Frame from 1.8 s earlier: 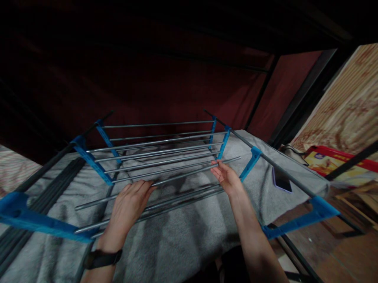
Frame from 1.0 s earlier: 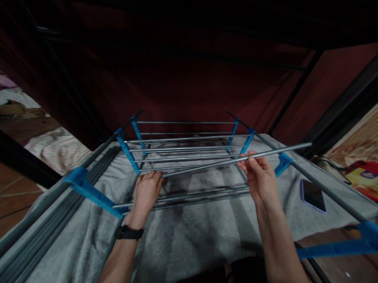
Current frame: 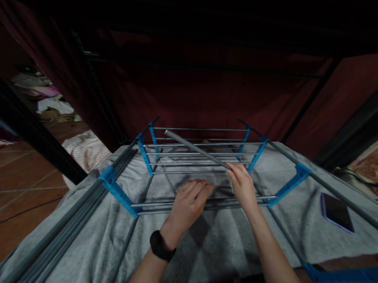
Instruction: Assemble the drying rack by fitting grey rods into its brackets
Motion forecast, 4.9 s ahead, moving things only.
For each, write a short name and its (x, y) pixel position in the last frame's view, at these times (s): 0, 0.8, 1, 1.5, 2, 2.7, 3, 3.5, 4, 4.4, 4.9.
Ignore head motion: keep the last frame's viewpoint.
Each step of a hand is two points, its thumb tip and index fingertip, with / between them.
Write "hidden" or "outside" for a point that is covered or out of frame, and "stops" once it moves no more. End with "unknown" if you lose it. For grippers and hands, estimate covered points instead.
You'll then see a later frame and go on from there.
grey metal rod: (216, 160) (207, 179) (204, 179) (206, 178) (203, 182) (205, 188) (207, 188) (204, 186) (210, 186) (207, 185) (204, 185)
left hand: (205, 193)/(214, 187) (186, 186)/(193, 180) (180, 185)/(187, 180) (177, 183)/(182, 180) (181, 186)/(183, 181) (187, 192)/(190, 189) (190, 193)/(192, 191) (191, 191)/(190, 187) (190, 193)/(189, 187) (189, 191)/(189, 186) (190, 189)/(192, 187)
right hand: (230, 171)/(224, 163) (233, 182)/(227, 177) (246, 180)/(244, 174) (263, 175)/(274, 170) (265, 173)/(267, 180) (269, 185)/(272, 182) (271, 187)/(273, 184) (270, 183)/(273, 182) (272, 179)/(276, 184) (274, 179)/(277, 178) (254, 184)/(256, 181)

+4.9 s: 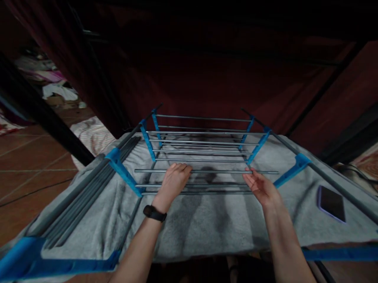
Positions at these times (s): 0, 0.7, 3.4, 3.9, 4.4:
grey metal rod: (204, 171) (200, 169) (200, 173) (198, 170) (195, 166)

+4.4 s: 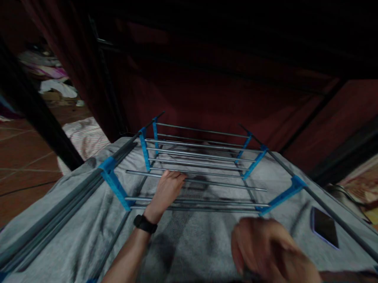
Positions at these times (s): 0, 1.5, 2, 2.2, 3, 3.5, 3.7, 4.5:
grey metal rod: (192, 180) (203, 183) (204, 183) (204, 184) (202, 186) (203, 187) (199, 190) (199, 192)
left hand: (183, 182)/(187, 179) (187, 184)/(185, 179) (187, 186)/(186, 180) (187, 186)/(187, 180) (190, 189)/(188, 182) (190, 190)/(191, 186) (190, 192)/(191, 188) (190, 197)/(189, 194)
right hand: (279, 263)/(260, 268) (260, 187)/(260, 187) (262, 189)/(263, 190) (264, 190)/(264, 190) (266, 191)/(266, 192) (278, 197)/(270, 200) (273, 199)/(268, 198) (274, 201)/(273, 202)

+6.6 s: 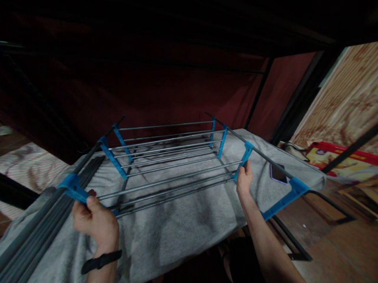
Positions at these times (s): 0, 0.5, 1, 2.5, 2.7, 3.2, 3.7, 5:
grey metal rod: hidden hidden hidden (26, 238) (2, 237) outside hidden (186, 201)

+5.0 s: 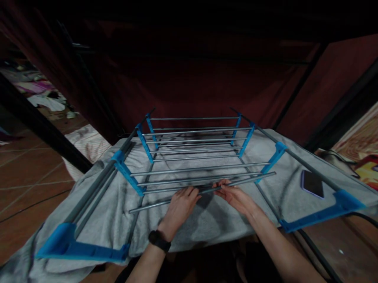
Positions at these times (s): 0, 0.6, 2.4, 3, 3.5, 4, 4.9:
grey metal rod: (206, 191) (199, 201) (173, 177) stops
left hand: (198, 198)/(197, 196) (204, 204)/(205, 200) unknown
right hand: (222, 187)/(221, 185) (214, 194)/(213, 194) (176, 136)/(176, 137) (174, 135)/(174, 135) (175, 135)/(174, 134) (175, 134)/(175, 135) (251, 116)/(245, 123)

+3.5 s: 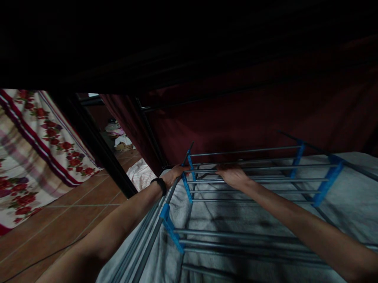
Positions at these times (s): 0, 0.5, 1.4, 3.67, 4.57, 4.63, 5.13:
grey metal rod: (227, 277) (227, 277) (227, 277) (227, 277) outside outside outside
grey drying rack with blue brackets: (251, 200) (255, 202) (245, 199) (252, 200) (273, 229) stops
right hand: (218, 174)/(216, 172) (218, 173)/(217, 173) (332, 146)/(322, 155) unknown

